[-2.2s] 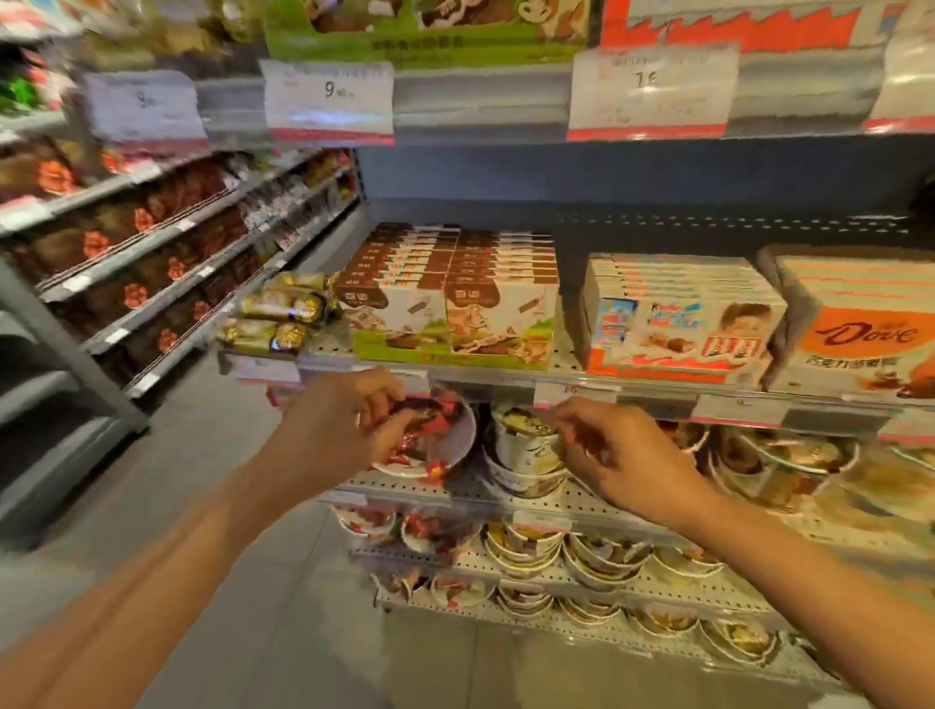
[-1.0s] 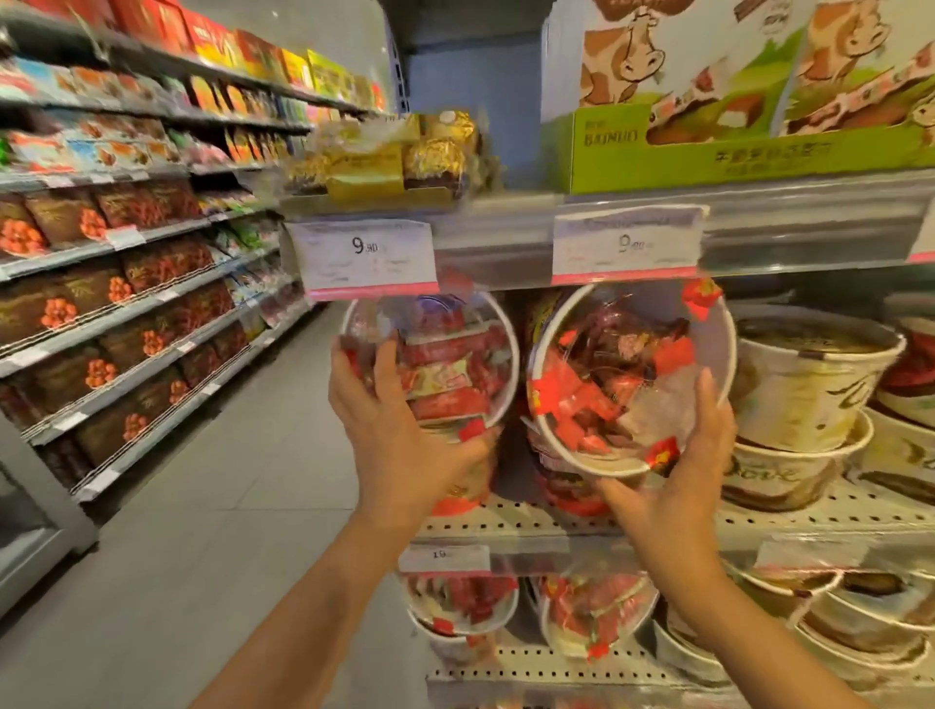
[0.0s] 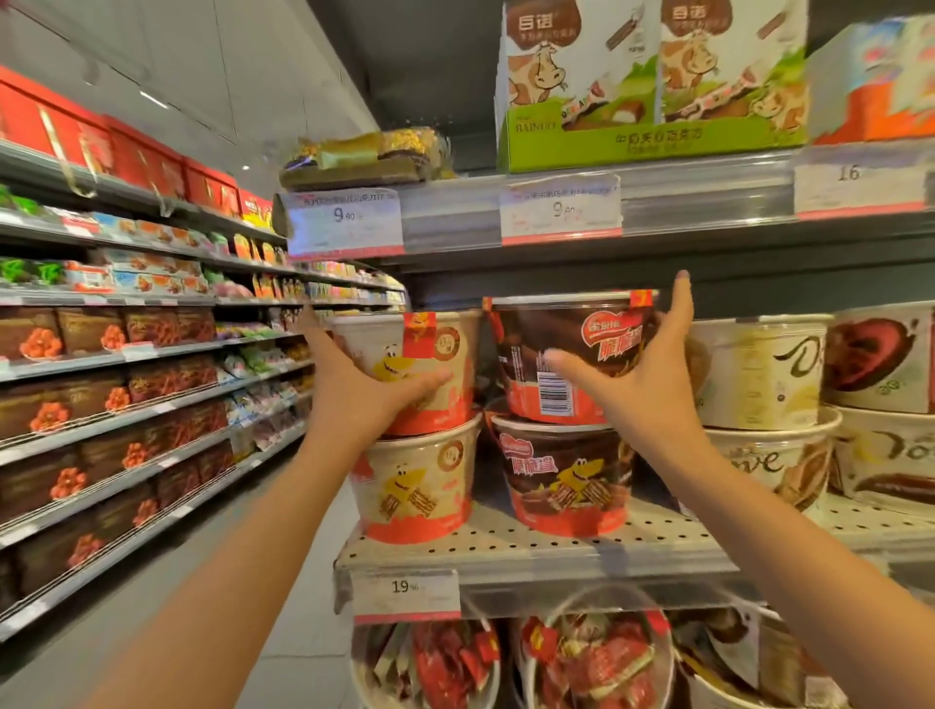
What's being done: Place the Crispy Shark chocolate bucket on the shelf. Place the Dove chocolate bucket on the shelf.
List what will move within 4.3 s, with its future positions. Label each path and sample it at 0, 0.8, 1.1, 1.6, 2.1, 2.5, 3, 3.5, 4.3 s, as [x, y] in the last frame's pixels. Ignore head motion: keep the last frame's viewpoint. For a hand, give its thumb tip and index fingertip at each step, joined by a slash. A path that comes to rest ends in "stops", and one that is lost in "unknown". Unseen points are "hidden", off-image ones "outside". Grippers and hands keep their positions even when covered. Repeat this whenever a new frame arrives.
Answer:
cream Crispy Shark bucket: [409, 368] [409, 362] [408, 364] [407, 368] [401, 364] [402, 362] [411, 389] stops
left hand: [451, 373]/[315, 296] [459, 411]/[344, 330] [465, 417]/[347, 331] [459, 435]/[334, 335] [417, 402]/[346, 378] [439, 405]/[350, 346] [452, 467]/[309, 385] [446, 481]/[366, 395] [655, 405]/[604, 333]
right hand: [549, 356]/[678, 268] [558, 393]/[624, 336] [530, 398]/[631, 337] [534, 411]/[624, 337] [531, 395]/[645, 330] [523, 396]/[627, 330] [522, 466]/[637, 354] [524, 449]/[637, 355] [811, 364]/[835, 310]

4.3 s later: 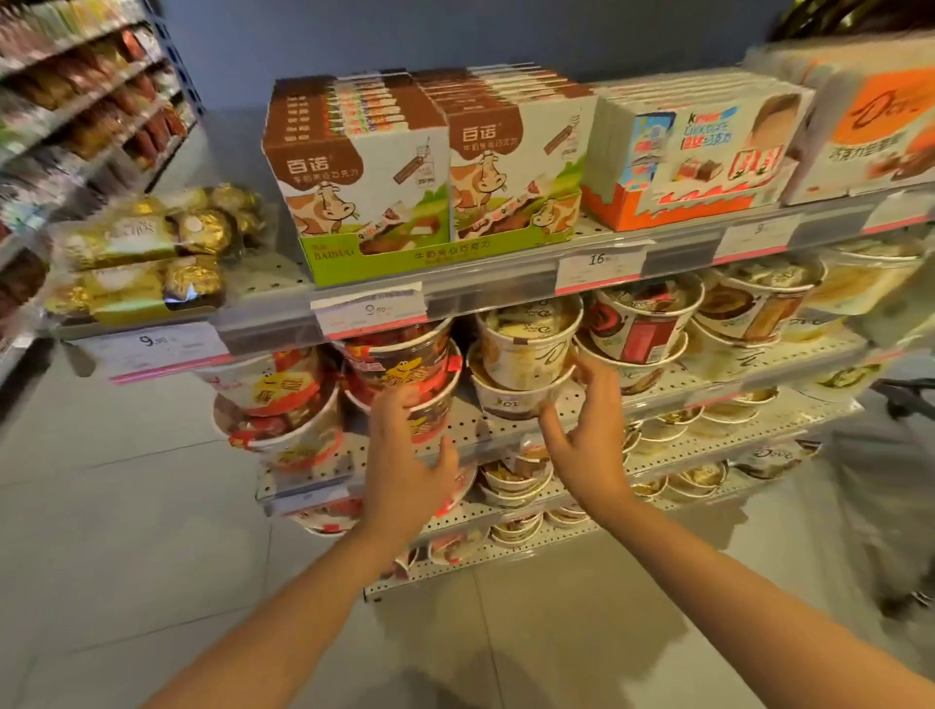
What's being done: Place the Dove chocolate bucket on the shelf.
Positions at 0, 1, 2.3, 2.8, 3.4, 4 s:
left hand: [450, 433]/[420, 382] [553, 359]/[473, 328] [550, 365]/[477, 336] [565, 391]/[469, 384] [571, 384]/[472, 388] [567, 360]/[474, 353]
right hand: [543, 395]/[569, 350] [630, 337]/[685, 290] [651, 344]/[675, 293] [599, 376]/[674, 334] [605, 375]/[686, 343] [618, 347]/[679, 318]

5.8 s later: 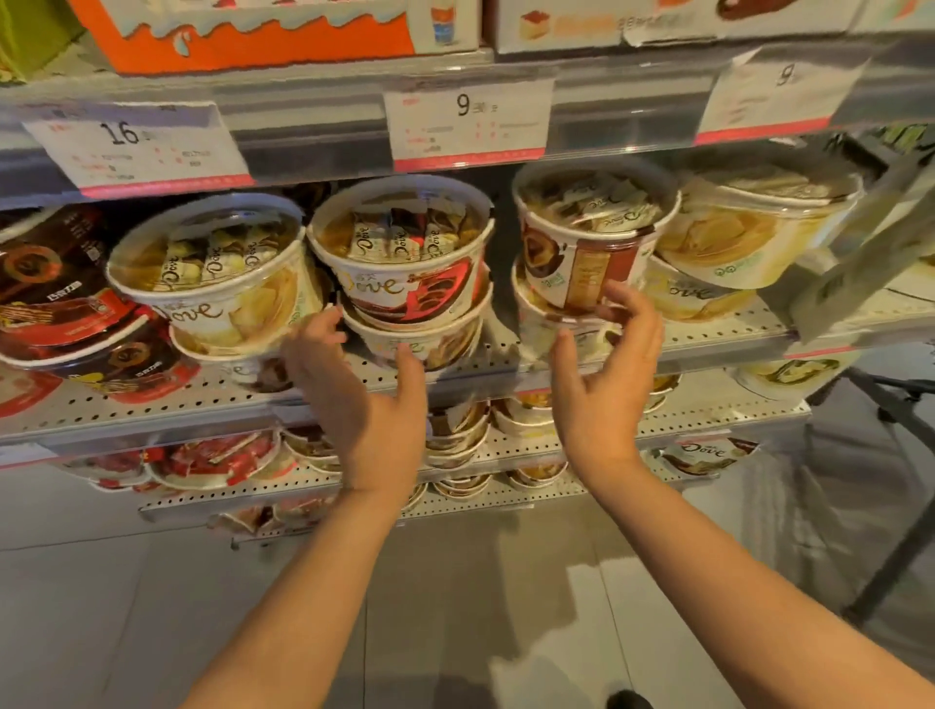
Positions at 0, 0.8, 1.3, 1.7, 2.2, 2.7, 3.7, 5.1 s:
brown and white Dove chocolate bucket: [592, 234] [580, 228] [562, 236] [569, 233] [579, 231] [569, 231] stops
yellow Dove chocolate bucket: [752, 216] [793, 201] [796, 202] [798, 201] [794, 204] [809, 205] stops
left hand: [406, 339]/[346, 331] [665, 259]/[514, 239] [597, 293]/[503, 244] [624, 277]/[518, 251] [645, 318]/[500, 277] [571, 327]/[501, 279] [558, 327]/[495, 270] [629, 295]/[516, 267]
right hand: [566, 328]/[606, 282] [696, 243]/[827, 186] [728, 247]/[816, 187] [714, 245]/[810, 195] [709, 280]/[812, 205] [705, 295]/[775, 220] [713, 319]/[755, 257] [753, 289]/[854, 236]

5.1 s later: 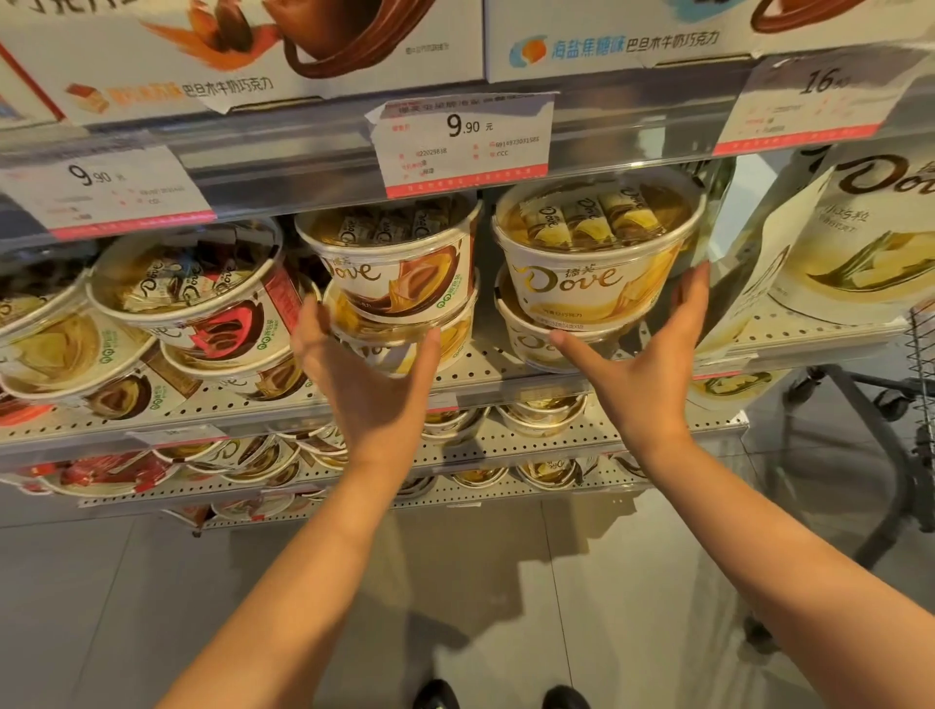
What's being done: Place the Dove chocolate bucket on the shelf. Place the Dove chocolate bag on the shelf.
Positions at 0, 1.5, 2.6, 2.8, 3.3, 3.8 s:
yellow Dove chocolate bucket: [596, 249] [585, 249] [570, 244] stops
Dove white chocolate bag: [760, 263] [760, 263] [760, 263] [760, 263] [760, 263] [711, 250]
Dove white chocolate bag: [865, 234] [865, 234] [865, 234] [865, 234] [865, 234] [875, 218]
left hand: [437, 333]/[316, 305] [453, 304]/[301, 293] [440, 340]/[348, 298] [492, 358]/[440, 319] [789, 323]/[723, 260] [705, 273]/[680, 256]
right hand: [557, 331]/[694, 265] [531, 326]/[650, 237] [562, 334]/[654, 259] [658, 361]/[698, 311] outside [876, 260]/[880, 232]

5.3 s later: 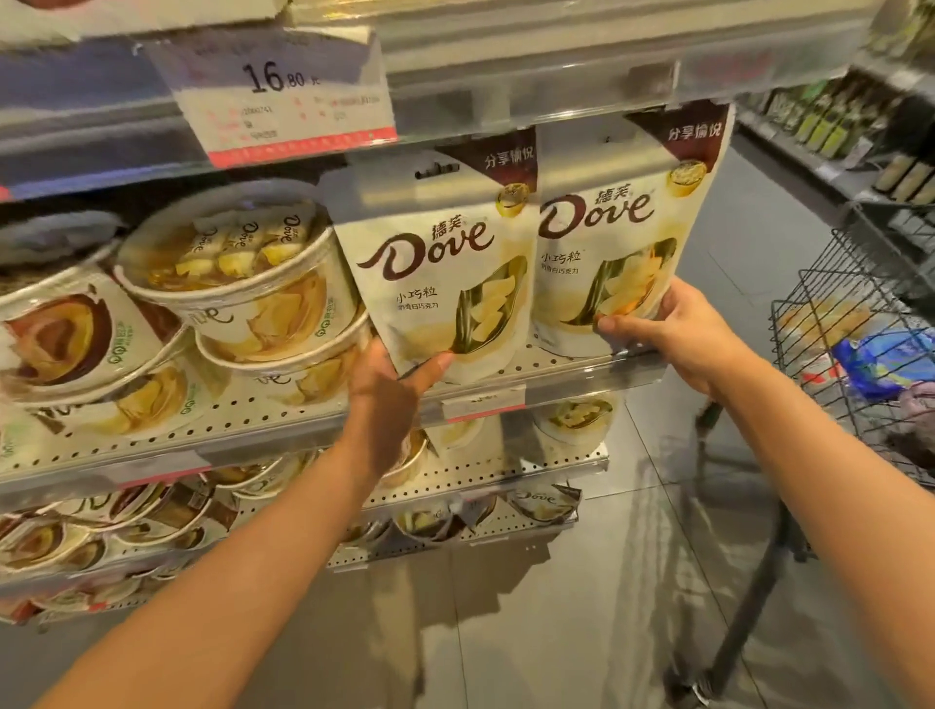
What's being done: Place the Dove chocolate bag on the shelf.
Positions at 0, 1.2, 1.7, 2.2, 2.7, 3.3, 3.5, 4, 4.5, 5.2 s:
Dove white chocolate bag: [456, 431] [456, 431] [453, 410] [459, 427] [456, 436] [468, 431] [468, 432] [465, 427] [465, 423] [464, 417]
Dove white chocolate bag: [574, 420] [574, 420] [573, 411] [564, 418] [564, 412] [564, 406] [563, 403] [560, 398] [560, 396] [563, 384]
left hand: [449, 350]/[428, 339] [437, 426]/[407, 399] [441, 390]/[416, 378] [435, 410]/[427, 397] [462, 480]/[432, 475] [473, 460]/[459, 451] [472, 457]/[455, 440] [482, 466]/[460, 437] [467, 462]/[460, 447] [478, 526]/[466, 520]
right hand: [600, 324]/[606, 281] [577, 423]/[631, 388] [576, 405]/[580, 400] [580, 410]/[575, 399] [564, 436]/[596, 391] [585, 417]/[577, 412] [587, 414]/[576, 408] [563, 442]/[579, 403] [561, 443]/[583, 401] [568, 509]/[600, 489]

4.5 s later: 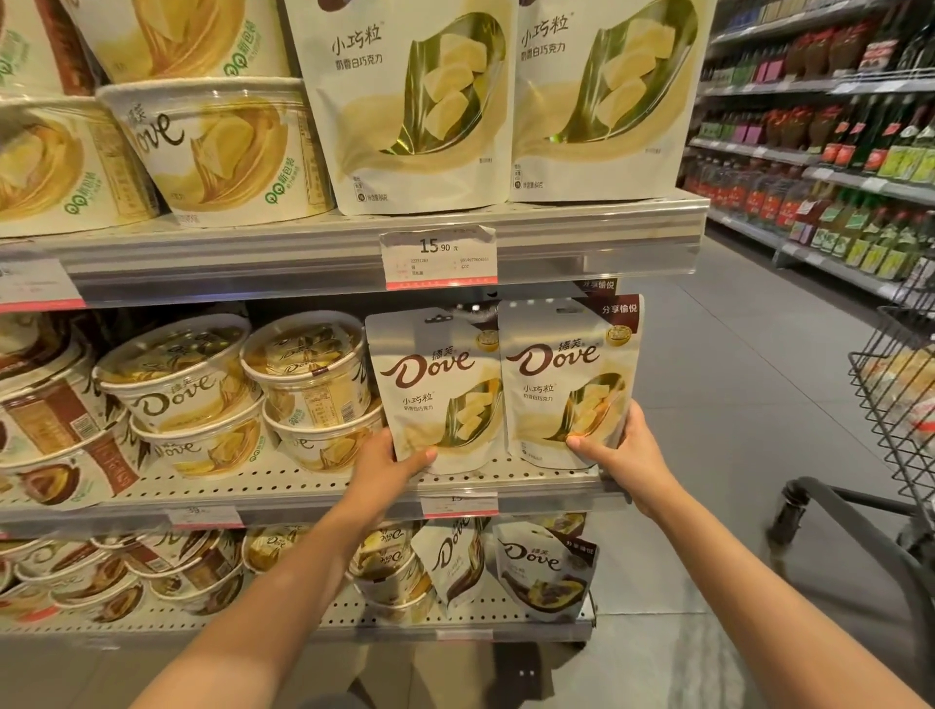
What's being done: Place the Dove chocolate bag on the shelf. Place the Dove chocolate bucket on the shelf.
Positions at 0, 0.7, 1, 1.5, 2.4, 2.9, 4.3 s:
Dove bag with brown chocolate picture: [449, 558] [449, 558] [449, 558] [451, 560] [464, 576] [465, 571] [422, 614]
Dove bag with brown chocolate picture: [545, 570] [545, 570] [545, 570] [544, 566] [546, 561] [550, 562] [522, 600]
left hand: [436, 452]/[430, 429] [440, 560]/[423, 545] [464, 546]/[433, 502] [434, 548]/[433, 539] [458, 549]/[457, 560] [455, 547]/[453, 528] [249, 441]/[223, 411]
right hand: [564, 439]/[598, 397] [571, 557]/[621, 535] [554, 584]/[583, 536] [565, 574]/[563, 563] [576, 560]/[569, 551] [578, 563]/[575, 554] [360, 469]/[364, 423]

